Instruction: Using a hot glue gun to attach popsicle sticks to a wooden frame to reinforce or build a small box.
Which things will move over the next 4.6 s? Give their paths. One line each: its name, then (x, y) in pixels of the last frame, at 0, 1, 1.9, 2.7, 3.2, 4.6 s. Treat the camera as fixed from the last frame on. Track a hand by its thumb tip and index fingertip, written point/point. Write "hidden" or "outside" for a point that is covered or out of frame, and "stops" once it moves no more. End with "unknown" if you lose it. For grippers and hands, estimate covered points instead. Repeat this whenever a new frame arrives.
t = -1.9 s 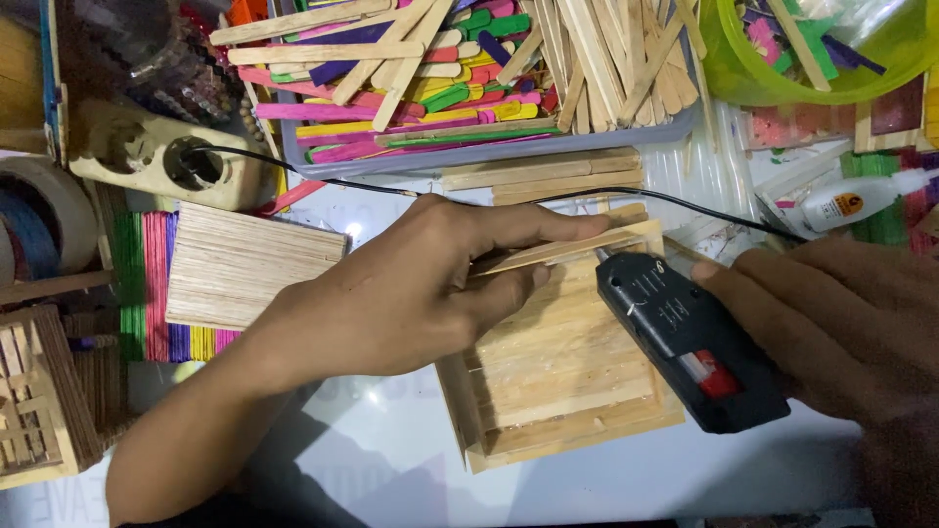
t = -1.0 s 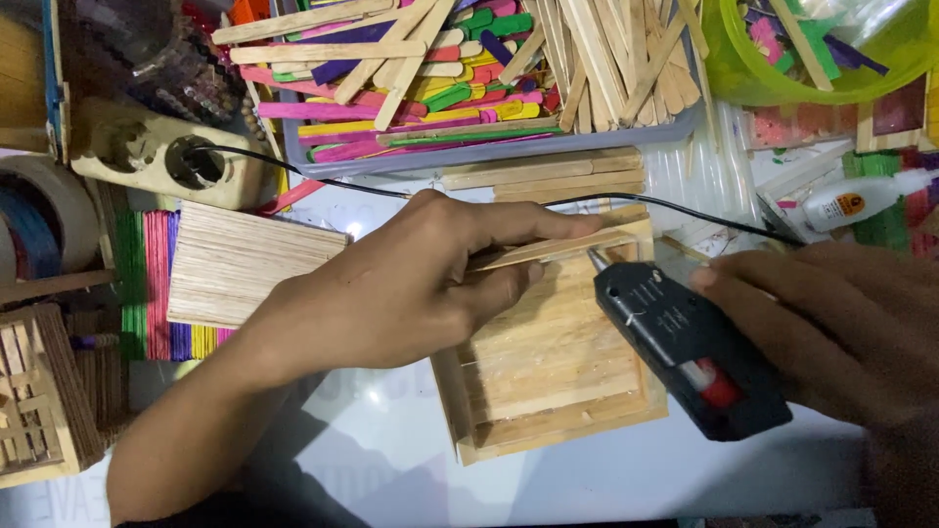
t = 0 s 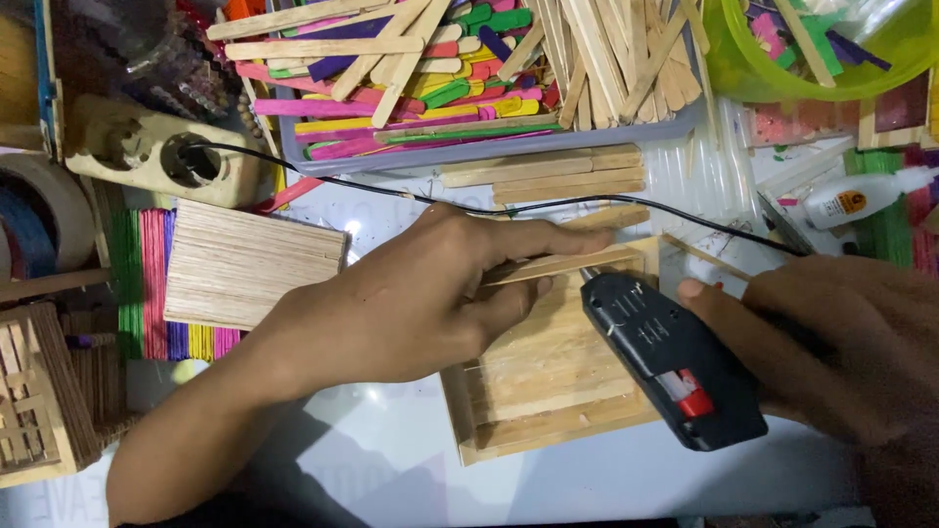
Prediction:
black hot glue gun: (676, 361) (645, 352) (686, 340) (680, 343) (635, 355) (679, 355)
square popsicle-stick box: (550, 352) (545, 349) (534, 340) (533, 341) (537, 350) (519, 351)
left hand: (526, 284)/(614, 240) (525, 278)/(607, 238) (505, 273)/(592, 226) (504, 270)/(594, 230) (521, 282)/(604, 238) (495, 285)/(584, 245)
right hand: (708, 366)/(692, 294) (706, 356)/(684, 317) (753, 335)/(724, 288) (736, 346)/(711, 296) (708, 353)/(672, 321) (753, 364)/(706, 307)

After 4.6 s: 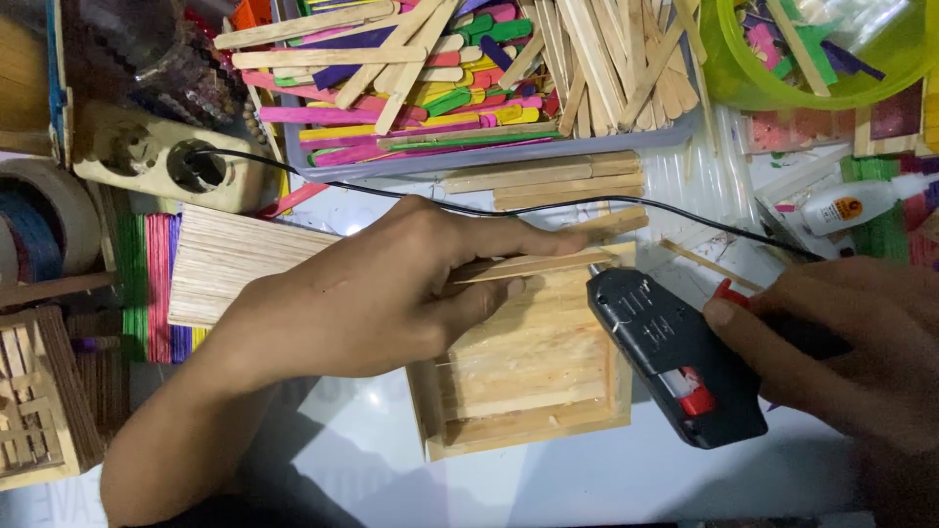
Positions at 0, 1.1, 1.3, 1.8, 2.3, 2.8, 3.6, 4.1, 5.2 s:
black hot glue gun: (679, 358) (689, 362) (698, 365) (688, 369) (642, 378) (635, 380) (672, 376) (710, 362) (868, 162)
square popsicle-stick box: (521, 352) (517, 356) (517, 357) (521, 358) (538, 369) (540, 369) (531, 366) (524, 361) (493, 401)
left hand: (497, 287)/(586, 248) (489, 286)/(589, 250) (488, 289)/(589, 249) (492, 289)/(596, 252) (521, 301)/(609, 261) (529, 306)/(617, 265) (515, 298)/(610, 251) (502, 289)/(590, 249) (486, 295)/(561, 250)
right hand: (753, 367)/(706, 310) (760, 383)/(716, 316) (761, 386)/(724, 316) (753, 375)/(715, 319) (732, 375)/(671, 335) (703, 523)/(663, 334) (750, 414)/(700, 323) (759, 370)/(735, 303) (878, 282)/(886, 285)

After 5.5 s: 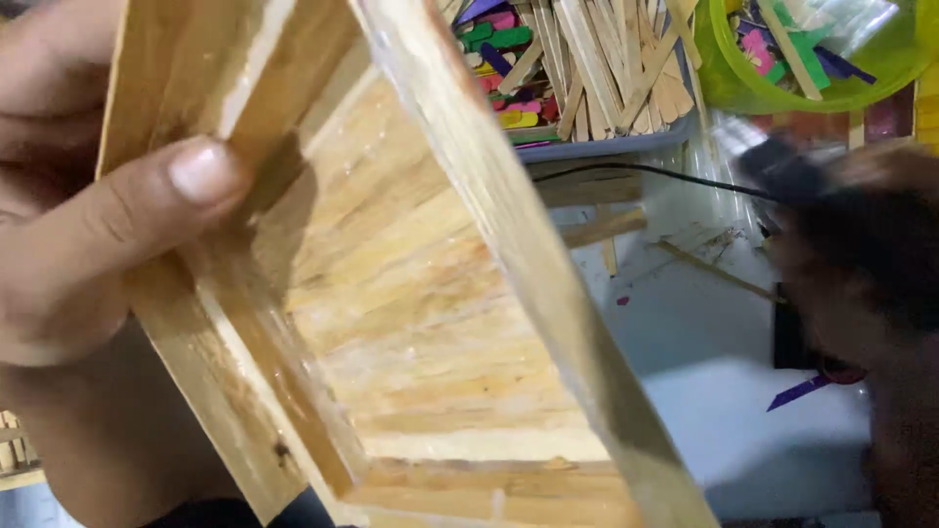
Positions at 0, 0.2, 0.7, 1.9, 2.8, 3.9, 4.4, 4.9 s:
square popsicle-stick box: (403, 286) (469, 281) (552, 362) (546, 377) (574, 341) (581, 369) (588, 388) (571, 356)
left hand: (384, 220)/(425, 112) (380, 196)/(405, 81) (536, 291)/(607, 239) (548, 312)/(604, 283) (368, 126)/(429, 133) (515, 237)/(561, 226) (535, 228)/(610, 219) (534, 215)/(592, 207)
right hand: (761, 283)/(789, 197) (636, 336)/(620, 308) (736, 283)/(761, 224) (630, 316)/(597, 297) (701, 302)/(692, 293) (686, 273)/(715, 259) (673, 281)/(693, 262) (657, 276)/(667, 259)

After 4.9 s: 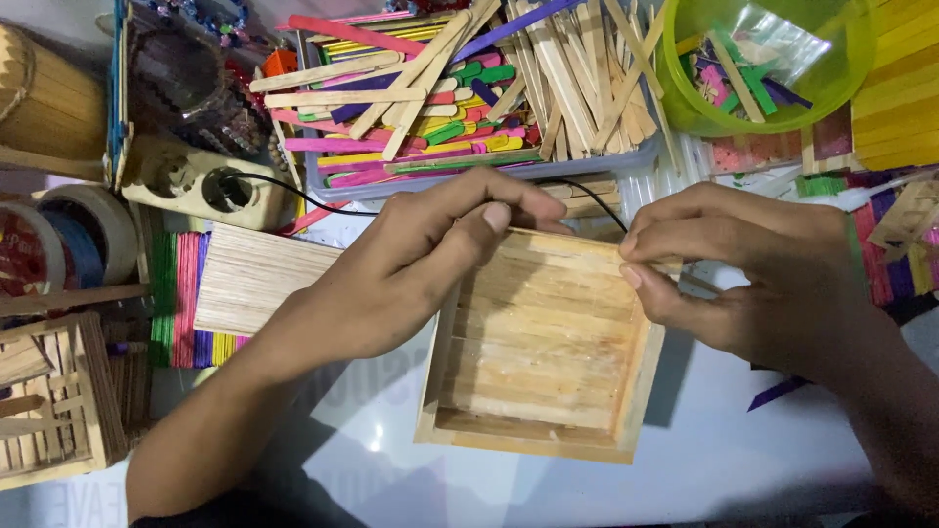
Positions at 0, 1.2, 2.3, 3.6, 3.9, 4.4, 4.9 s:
square popsicle-stick box: (546, 340) (535, 324) (572, 271) (543, 279) (553, 294) (560, 310) (544, 311)
left hand: (505, 211)/(559, 209) (521, 250)/(549, 225) (500, 316)/(537, 294) (506, 283)/(554, 248) (508, 301)/(572, 241) (559, 309)/(602, 251) (557, 285)/(596, 244)
right hand: (624, 273)/(630, 257) (614, 302)/(651, 241) (630, 400)/(648, 406) (599, 445)/(585, 348) (586, 457)/(571, 337) (563, 459)/(553, 337) (602, 459)/(577, 318)

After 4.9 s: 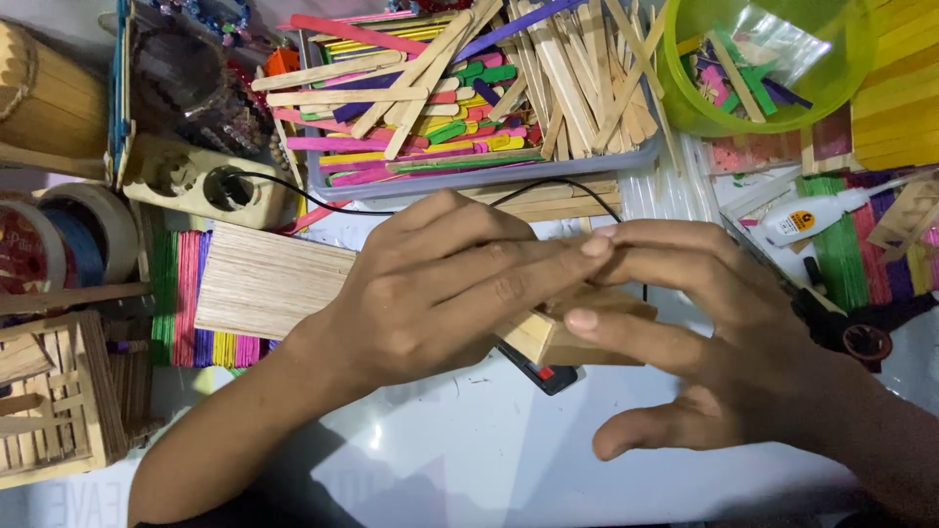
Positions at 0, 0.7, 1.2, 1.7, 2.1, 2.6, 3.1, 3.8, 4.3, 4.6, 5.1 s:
square popsicle-stick box: (546, 308) (525, 315) (552, 292) (613, 323) (633, 312) (625, 265) (639, 195) (618, 223) (564, 289) (545, 303) (579, 302)
left hand: (558, 282)/(597, 241) (586, 323)/(585, 324) (498, 254)/(546, 252) (548, 321)/(548, 190) (448, 178)/(397, 145) (480, 254)/(539, 209) (416, 156)/(446, 23) (536, 256)/(506, 82) (426, 196)/(583, 154) (416, 189)/(578, 139) (393, 189)/(533, 129)
right hand: (603, 456)/(578, 315) (629, 360)/(625, 348) (605, 340)/(622, 297) (683, 273)/(715, 209) (688, 250)/(724, 161) (729, 350)/(741, 225) (754, 324)/(689, 284) (582, 361)/(616, 218) (574, 413)/(603, 252) (555, 419)/(582, 269) (631, 442)/(592, 232)

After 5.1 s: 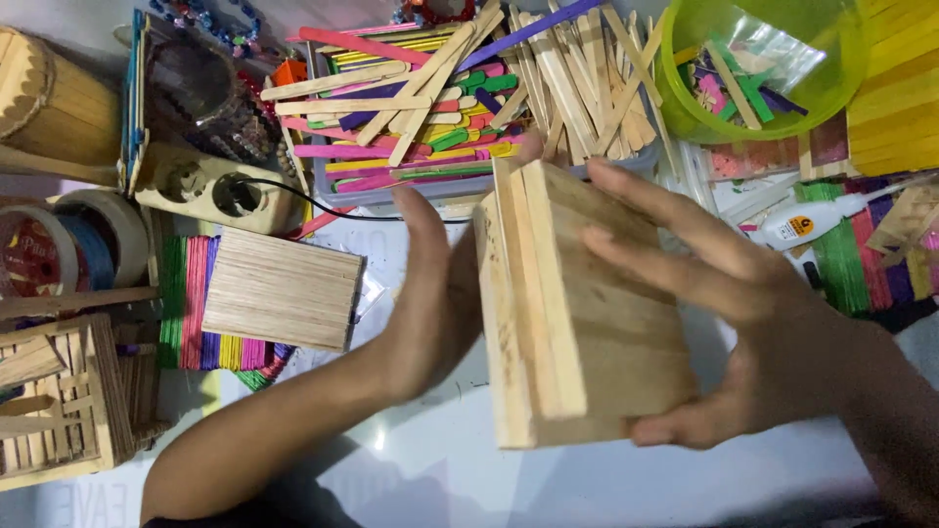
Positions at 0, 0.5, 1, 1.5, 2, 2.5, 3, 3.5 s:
square popsicle-stick box: (584, 305) (666, 350) (658, 304) (662, 296) (625, 234) (359, 160) (357, 298) (368, 283)
plain wooden popsicle stick: (591, 246) (591, 246) (591, 246) (591, 246) (591, 246) (591, 246) (537, 259) (533, 311)
left hand: (403, 195)/(538, 136) (562, 381)/(618, 271) (553, 312)/(574, 308) (537, 340)/(532, 272) (512, 261)/(514, 129) (266, 130)/(276, 144) (353, 257)/(373, 234) (540, 320)/(552, 268)
right hand: (635, 445)/(596, 237) (756, 410)/(628, 248) (713, 379)/(616, 227) (738, 273)/(635, 225) (712, 268)/(732, 257) (655, 261)/(648, 211) (595, 247)/(580, 245) (573, 314)/(574, 295)

